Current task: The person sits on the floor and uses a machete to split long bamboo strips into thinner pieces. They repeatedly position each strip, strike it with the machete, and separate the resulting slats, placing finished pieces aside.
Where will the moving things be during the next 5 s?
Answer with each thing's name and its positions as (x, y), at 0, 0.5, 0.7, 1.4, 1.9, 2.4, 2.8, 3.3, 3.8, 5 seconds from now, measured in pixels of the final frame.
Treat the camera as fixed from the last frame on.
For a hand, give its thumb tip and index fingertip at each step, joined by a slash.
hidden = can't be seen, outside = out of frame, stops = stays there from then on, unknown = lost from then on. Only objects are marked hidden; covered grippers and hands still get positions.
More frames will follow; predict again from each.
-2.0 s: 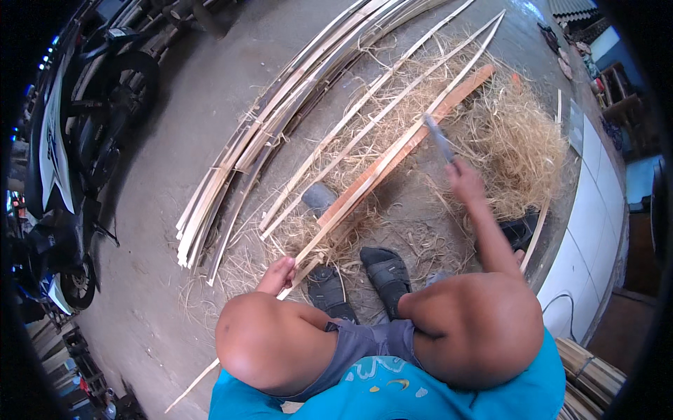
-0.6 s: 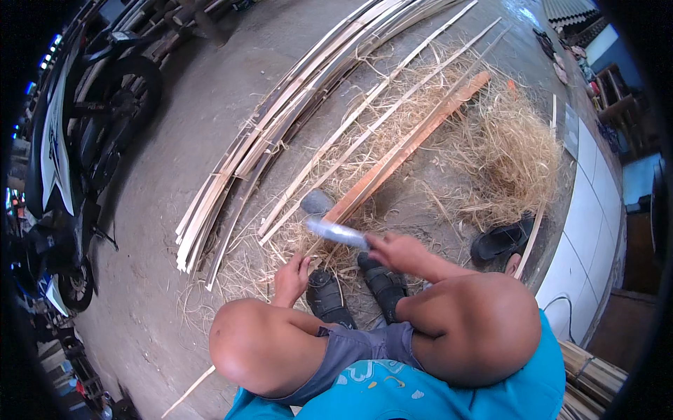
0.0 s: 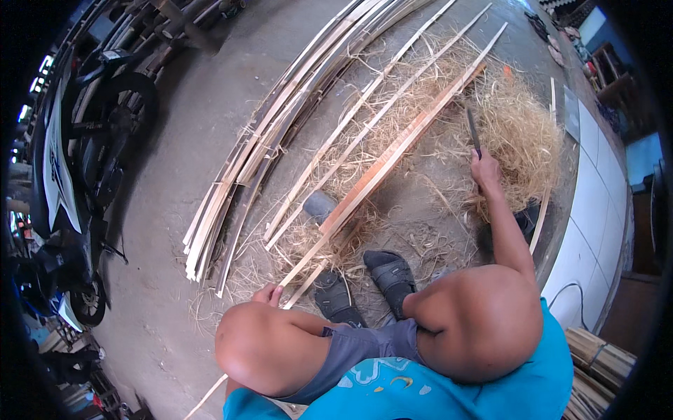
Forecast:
machete with dark handle: (474, 133) (465, 132) (343, 236) (378, 189) (403, 172) (381, 192) (340, 247) (372, 193) (409, 164) (467, 129)
long pale bamboo strip: (373, 181) (375, 171) (377, 174) (370, 183) (368, 188) (366, 188) (363, 193) (371, 184) (369, 192) (350, 210)
left hand: (285, 284)/(283, 288) (299, 269)/(298, 277) (302, 260)/(303, 280) (298, 265)/(301, 272) (303, 264)/(303, 275) (294, 269)/(294, 281) (308, 263)/(304, 266) (303, 266)/(304, 281) (290, 278)/(293, 287) (300, 271)/(298, 276)
right hand: (463, 156)/(466, 154) (451, 164)/(454, 161) (394, 223)/(392, 208) (420, 194)/(420, 179) (412, 210)/(412, 193) (422, 191)/(423, 176) (388, 237)/(386, 219) (402, 216)/(403, 205) (423, 190)/(423, 175) (459, 159)/(461, 155)

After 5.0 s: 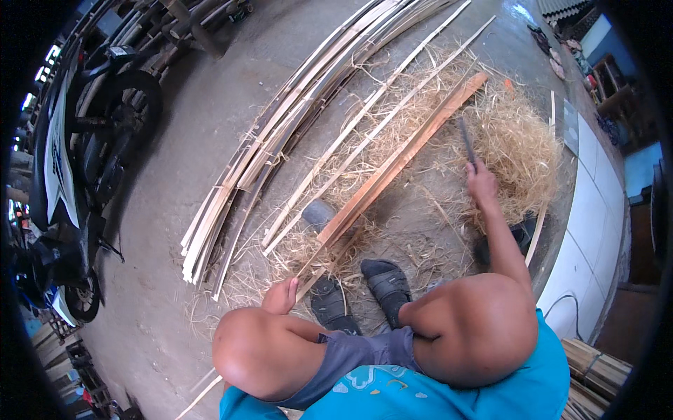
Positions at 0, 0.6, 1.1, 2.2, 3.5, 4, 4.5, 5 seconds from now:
machete with dark handle: (468, 143) (343, 233) (434, 154) (349, 222) (458, 151) (408, 174) (375, 210) (340, 249)
long pale bamboo strip: (350, 218) (342, 225) (326, 242) (332, 233) (328, 246) (315, 263) (317, 265) (321, 253)
left hand: (299, 276)/(296, 281) (308, 257)/(312, 275) (283, 290)/(283, 297) (312, 251)/(314, 269) (304, 274)/(301, 278) (294, 287)/(294, 301) (305, 273)/(307, 283) (320, 260)/(314, 262)
right hand: (459, 172)/(462, 168) (381, 241)/(381, 229) (441, 182)/(444, 172) (391, 235)/(390, 219) (443, 191)/(447, 180) (416, 204)/(418, 190) (413, 215)/(412, 198) (381, 258)/(377, 241)

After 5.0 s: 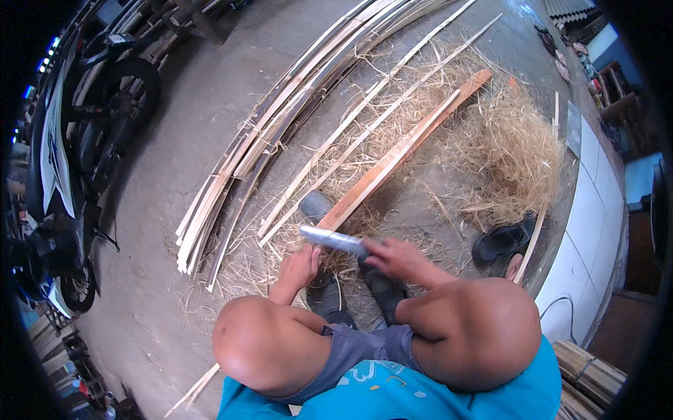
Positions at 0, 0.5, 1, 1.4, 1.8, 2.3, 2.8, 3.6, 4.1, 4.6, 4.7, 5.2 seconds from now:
machete with dark handle: (339, 241) (342, 230) (419, 165) (415, 159) (407, 173) (404, 170) (392, 186) (405, 182) (405, 184) (409, 205) (406, 221) (354, 210)
long pale bamboo strip: (319, 245) (317, 251) (300, 271) (298, 275) (301, 265) (304, 272) (298, 272) (290, 282) (275, 297) stops
long pale bamboo strip with dark back: (365, 133) (365, 133) (365, 133) (365, 133) (365, 133) (365, 133) (365, 133) (365, 133) (365, 133) (432, 34) outside (395, 148)
left hand: (318, 251)/(311, 253) (309, 261)/(308, 273) (293, 274)/(294, 288) (293, 273)/(294, 287) (305, 259)/(302, 265) (312, 255)/(311, 272) (308, 256)/(309, 267) (289, 275)/(293, 289) (285, 184)/(281, 181) (329, 114)/(318, 112) (335, 92)/(325, 93) (413, 147)/(408, 151)
right hand: (380, 252)/(376, 235) (379, 238)/(377, 220) (425, 193)/(427, 181) (428, 191)/(432, 179) (420, 205)/(424, 192) (417, 201)/(418, 187) (419, 202)/(421, 188) (419, 208)/(423, 193) (408, 217)/(413, 204) (404, 230)/(414, 214) (397, 235)/(408, 221) (390, 251)/(384, 242)

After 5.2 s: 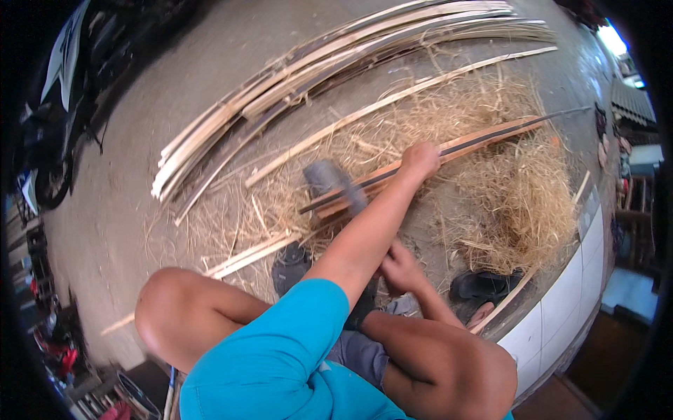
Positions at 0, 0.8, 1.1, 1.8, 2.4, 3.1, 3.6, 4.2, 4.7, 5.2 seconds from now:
machete with dark handle: (355, 196) (416, 199) (438, 181) (447, 175) (450, 170) (410, 180) (448, 175) (351, 197) (434, 181) (363, 190)
long pale bamboo strip with dark back: (431, 155) (430, 157) (432, 161) (414, 172) (397, 165) (370, 178) (356, 190) (316, 208) (302, 217) (285, 227)
left hand: (439, 155)/(432, 156) (381, 147)/(376, 149) (306, 206)/(294, 211) (270, 223)/(264, 234) (244, 232)/(238, 241) (242, 241)/(237, 249) (258, 236)/(252, 249) (271, 229)/(269, 231) (266, 234)/(262, 240) (284, 230)/(276, 244)
right hand: (377, 252)/(374, 241) (405, 232)/(407, 224) (434, 229)/(448, 210) (441, 214)/(448, 206) (433, 209)/(438, 199) (430, 215)/(434, 203) (445, 208)/(450, 201) (399, 231)/(404, 215) (437, 219)/(443, 207) (412, 221)/(416, 210)

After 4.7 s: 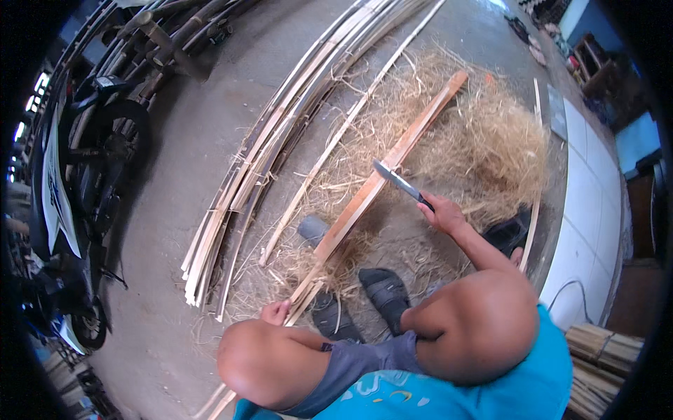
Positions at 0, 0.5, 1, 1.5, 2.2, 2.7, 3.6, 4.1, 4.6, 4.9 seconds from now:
machete with dark handle: (402, 185) (350, 226) (406, 171) (372, 208) (415, 182) (412, 224) (371, 411) stops
long pale bamboo strip: (292, 312) (292, 312) (292, 312) (292, 312) (292, 312) (241, 379) (232, 348) (244, 319) (263, 294) (265, 292)
long pale bamboo strip with dark back: (314, 272) (305, 285) (298, 289) (296, 294) (258, 340) (258, 341) (236, 326) (241, 320) (254, 297) (257, 294)
long pale bamboo strip: (290, 322) (290, 322) (290, 322) (290, 322) (290, 322) (235, 388) (228, 361) (240, 337) (262, 313) (259, 357)
left hand: (292, 297)/(291, 305) (304, 287)/(304, 302) (291, 299)/(292, 309) (289, 304)/(289, 313) (251, 348)/(249, 349) (244, 355)/(256, 373) (243, 317)/(249, 306) (288, 311)/(297, 298) (243, 376)/(245, 367) (246, 374)/(256, 369)
right hand: (414, 212)/(414, 200) (395, 225)/(395, 215) (410, 204)/(410, 194) (406, 219)/(404, 208) (430, 194)/(430, 183) (447, 201)/(447, 187) (296, 217)/(259, 195) (300, 249)/(312, 230) (377, 146)/(404, 133) (392, 140)/(417, 130)

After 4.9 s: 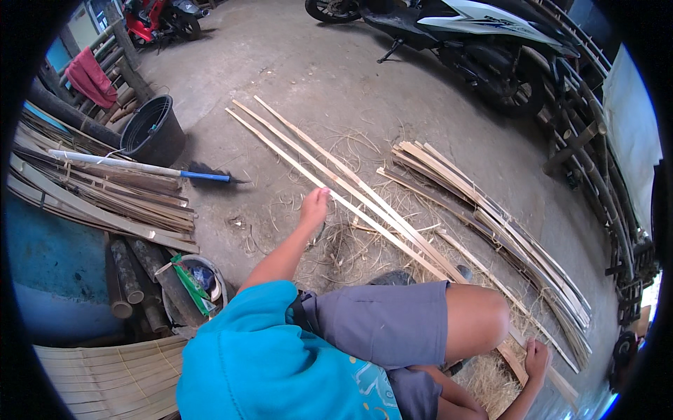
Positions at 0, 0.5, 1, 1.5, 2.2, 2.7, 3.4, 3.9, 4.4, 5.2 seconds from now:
long pale bamboo strip: (387, 217) (385, 219) (387, 224) (390, 226) (386, 224) (384, 222) (385, 232) (455, 232) (500, 270) (477, 294)
long pale bamboo strip with dark back: (394, 213) (394, 215) (395, 220) (398, 223) (396, 222) (390, 220) (389, 233) (453, 233) (500, 270) (471, 290)
long pale bamboo strip: (364, 216) (360, 222) (356, 226) (359, 228) (355, 225) (371, 216) (376, 225) (446, 224) (496, 265) (469, 290)
left hand: (321, 187)/(323, 198) (295, 193)/(285, 186) (324, 188)/(327, 196) (325, 193)/(320, 189) (299, 179)/(303, 185) (326, 172)/(342, 173) (320, 179)/(340, 184) (388, 176)/(407, 186) (405, 220)/(403, 192) (419, 249)/(410, 244)
right hand: (532, 337)/(531, 352) (530, 341)/(530, 354) (530, 341)/(530, 354) (529, 343)/(530, 355) (530, 345)/(530, 356) (514, 350)/(527, 354) (515, 347)/(519, 357) (508, 298)/(536, 268) (505, 287)/(512, 286) (509, 331)/(528, 319)

